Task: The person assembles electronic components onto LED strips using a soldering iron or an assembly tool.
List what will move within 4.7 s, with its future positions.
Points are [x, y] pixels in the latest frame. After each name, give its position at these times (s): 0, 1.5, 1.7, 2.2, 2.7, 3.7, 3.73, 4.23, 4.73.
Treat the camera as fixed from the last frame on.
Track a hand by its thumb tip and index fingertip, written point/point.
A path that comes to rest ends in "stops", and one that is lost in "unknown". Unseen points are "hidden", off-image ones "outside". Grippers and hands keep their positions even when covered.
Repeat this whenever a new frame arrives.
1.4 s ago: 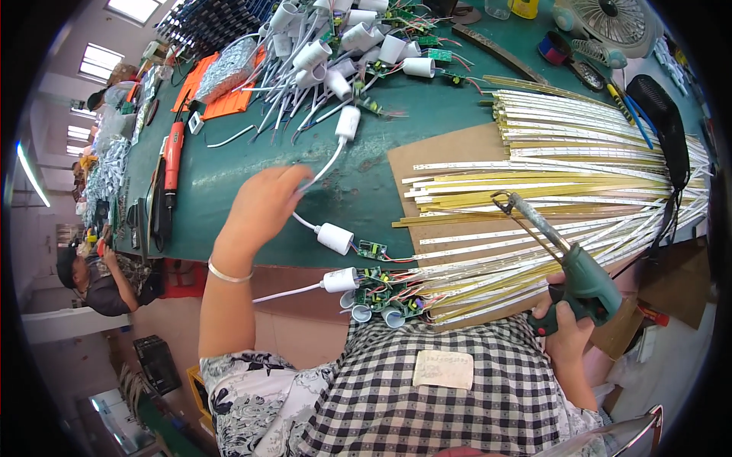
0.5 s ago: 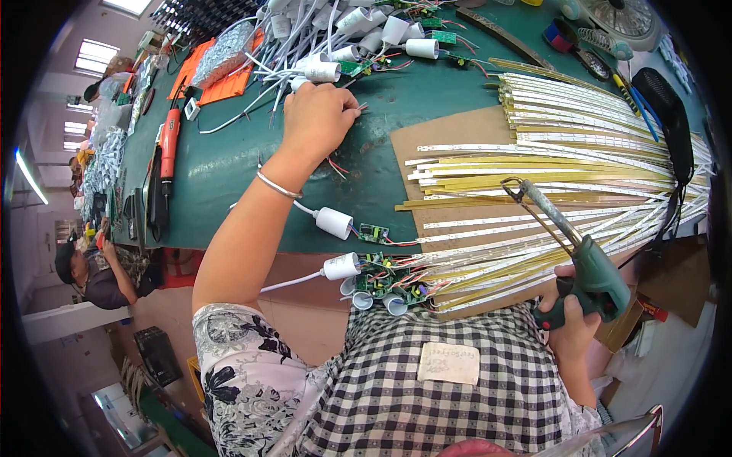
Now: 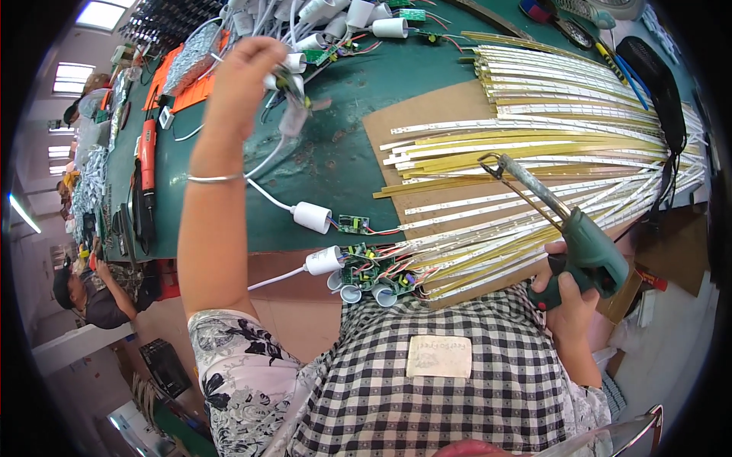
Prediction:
green soldering gun: [587, 247] [541, 283] [541, 282] [535, 283] [525, 281] [522, 282] stops
white socket with cord and circuit board: [293, 119] [351, 141] stops
white socket with cord and circuit board: [278, 81] [334, 164] stops
left hand: [291, 53]/[292, 53] [396, 214]/[402, 210] [393, 217]/[399, 216] [391, 222]/[400, 215] stops
right hand: [561, 276]/[566, 236] [512, 300]/[527, 267] [509, 303]/[527, 269] [512, 300]/[510, 276] [510, 303]/[504, 278] [504, 302]/[506, 276] [504, 302]/[505, 276] [502, 307]/[515, 265] [501, 307]/[511, 266]

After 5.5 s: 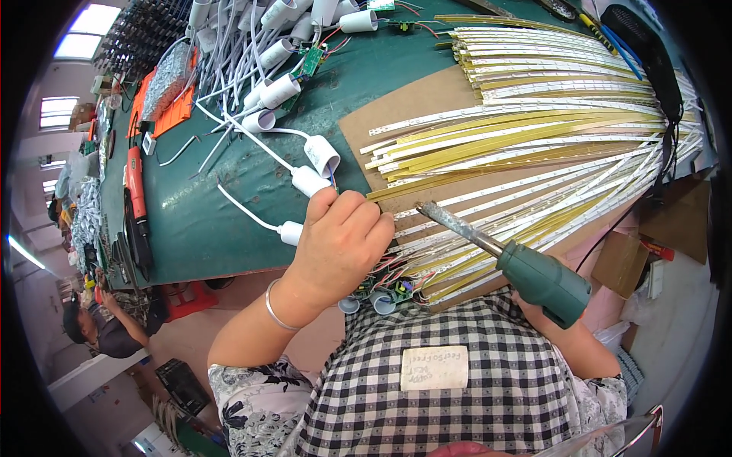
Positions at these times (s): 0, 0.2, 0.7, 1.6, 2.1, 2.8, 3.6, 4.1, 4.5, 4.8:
green soldering gun: [534, 275] [533, 277] [534, 277] [526, 274] [525, 275] [538, 274] [665, 231] hidden [684, 164] [671, 165]
white socket with cord and circuit board: [323, 154] [322, 155] [323, 154] [324, 156] [325, 158] [327, 158] [341, 134] [321, 150] [316, 166] [316, 166]
white socket with cord and circuit board: [310, 182] [309, 181] [310, 181] [307, 181] [305, 184] [306, 185] [331, 154] [313, 221] outside outside
left hand: [377, 232]/[384, 222] [376, 232]/[383, 222] [376, 231]/[382, 223] [387, 219]/[387, 220] [391, 217]/[386, 218] [391, 217]/[388, 218] [404, 182]/[398, 183] [390, 202]/[381, 195] unknown

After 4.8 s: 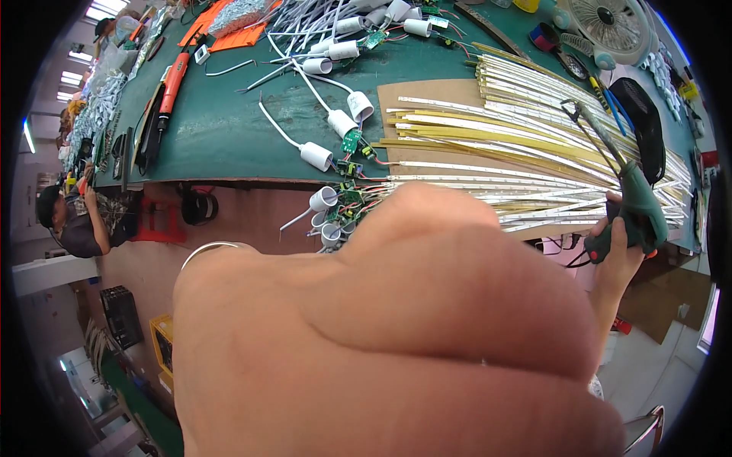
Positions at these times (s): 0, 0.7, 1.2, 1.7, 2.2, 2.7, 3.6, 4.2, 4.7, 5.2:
green soldering gun: [639, 200] [586, 213] [571, 217] [562, 208] [560, 198] [567, 207] [578, 222] [569, 220] stops
white socket with cord and circuit board: [360, 106] [360, 106] [353, 92] [344, 121] [329, 173] [310, 174] stops
white socket with cord and circuit board: [342, 123] [349, 133] [332, 119] hidden hidden hidden [319, 157] [322, 158] [329, 147] [322, 154]
white socket with cord and circuit board: [316, 157] [316, 157] [316, 157] [316, 157] [312, 196] [311, 197] hidden hidden hidden hidden
thin white LED strip: [492, 170] [492, 170] [470, 146] [471, 150] [474, 179] [477, 191] hidden hidden hidden hidden
thin white LED strip: [486, 179] [486, 179] [486, 179] [486, 179] [474, 188] [476, 198] hidden hidden hidden hidden
thin white LED strip: hidden hidden hidden hidden [460, 155] [464, 158] [492, 169] [493, 169] [493, 169] [490, 180]
left hand: outside [337, 150]/[360, 149] [319, 138]/[328, 130] [340, 121]/[339, 113] [340, 157]/[332, 156] [361, 155]/[369, 144] [393, 172]/[397, 163] [395, 169]/[392, 162] [390, 177]/[397, 170] [395, 177]/[393, 167]
right hand: [617, 216]/[624, 193] [559, 237]/[566, 214] [544, 238]/[556, 212] [536, 233]/[549, 204] [538, 222]/[543, 194] [544, 227]/[549, 203] [551, 241]/[563, 210] [544, 238]/[557, 209] [540, 241]/[552, 210] [539, 242]/[552, 211]

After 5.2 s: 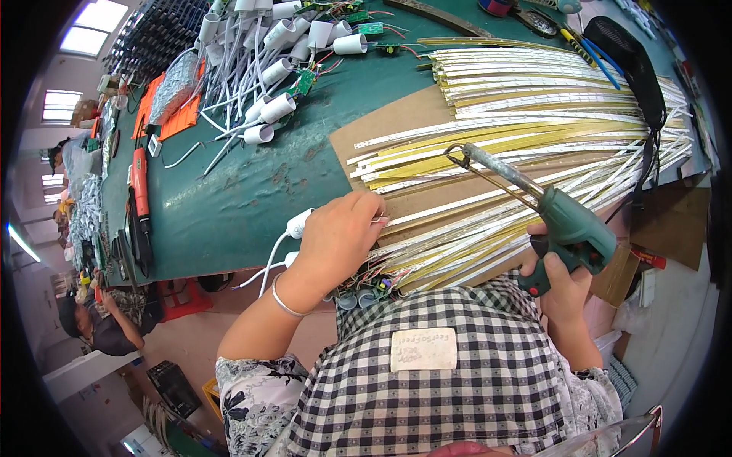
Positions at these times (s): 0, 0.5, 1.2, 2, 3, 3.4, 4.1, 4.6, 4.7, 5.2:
green soldering gun: [571, 223] [548, 243] [544, 244] [544, 241] [427, 183] [470, 185] [543, 281] [516, 269] [512, 269] [507, 269]
white socket with cord and circuit board: [300, 224] [295, 223] [303, 220] [292, 230] [312, 237] [294, 224] [293, 232] stops
left hand: [380, 222]/[375, 213] [369, 214]/[365, 207] [373, 227]/[382, 210] [371, 212]/[374, 204] [385, 247]/[386, 243] [365, 218]/[366, 213] [373, 214]/[371, 213] stops
right hand: [547, 255]/[555, 210] [523, 276]/[525, 235] [519, 276]/[523, 233] [522, 275]/[522, 233] [404, 243]/[404, 218] [437, 249]/[437, 226] [511, 289]/[510, 271] [498, 287]/[491, 267] [495, 286]/[489, 269] [492, 283]/[486, 265]

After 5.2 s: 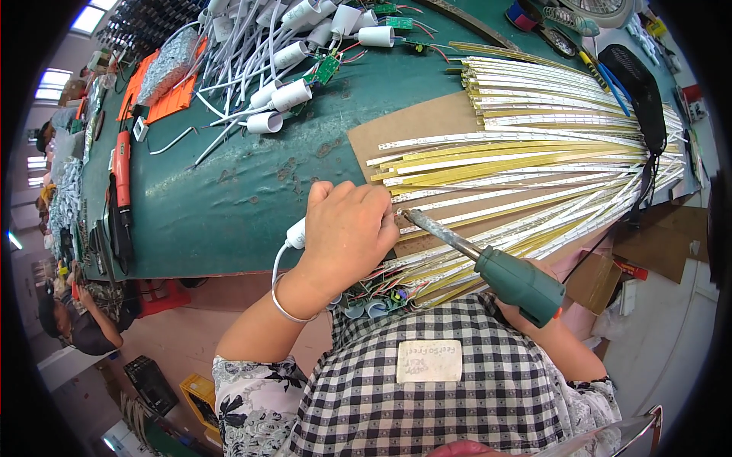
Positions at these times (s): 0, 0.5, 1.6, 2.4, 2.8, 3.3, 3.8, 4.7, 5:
green soldering gun: [511, 280] [508, 278] [515, 276] [515, 276] [507, 274] [503, 271] [525, 272] [514, 269] [513, 270]

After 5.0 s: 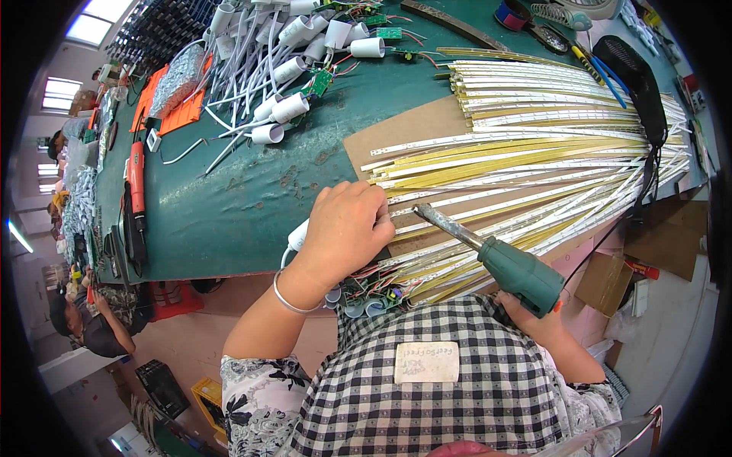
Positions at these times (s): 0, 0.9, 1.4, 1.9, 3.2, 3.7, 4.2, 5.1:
green soldering gun: [511, 270] [513, 270] [515, 274] [505, 272] [536, 263] [536, 264] [534, 278] [518, 282]
white socket with cord and circuit board: [289, 107] [289, 107] [289, 107] [289, 107] [289, 107] [267, 112] [308, 211] [310, 211]
left hand: [379, 218]/[374, 217] [383, 217]/[380, 212] [379, 218]/[379, 213] [381, 220]/[380, 214] [341, 99]/[329, 93] [348, 95]/[347, 90] [380, 239]/[380, 235] [380, 236]/[381, 230]
right hand: [492, 296]/[498, 272] [495, 295]/[498, 273] [497, 297]/[498, 275] [492, 294]/[488, 271] [510, 282]/[519, 260] [510, 286]/[512, 259] [508, 299]/[511, 276] [501, 306]/[497, 283]

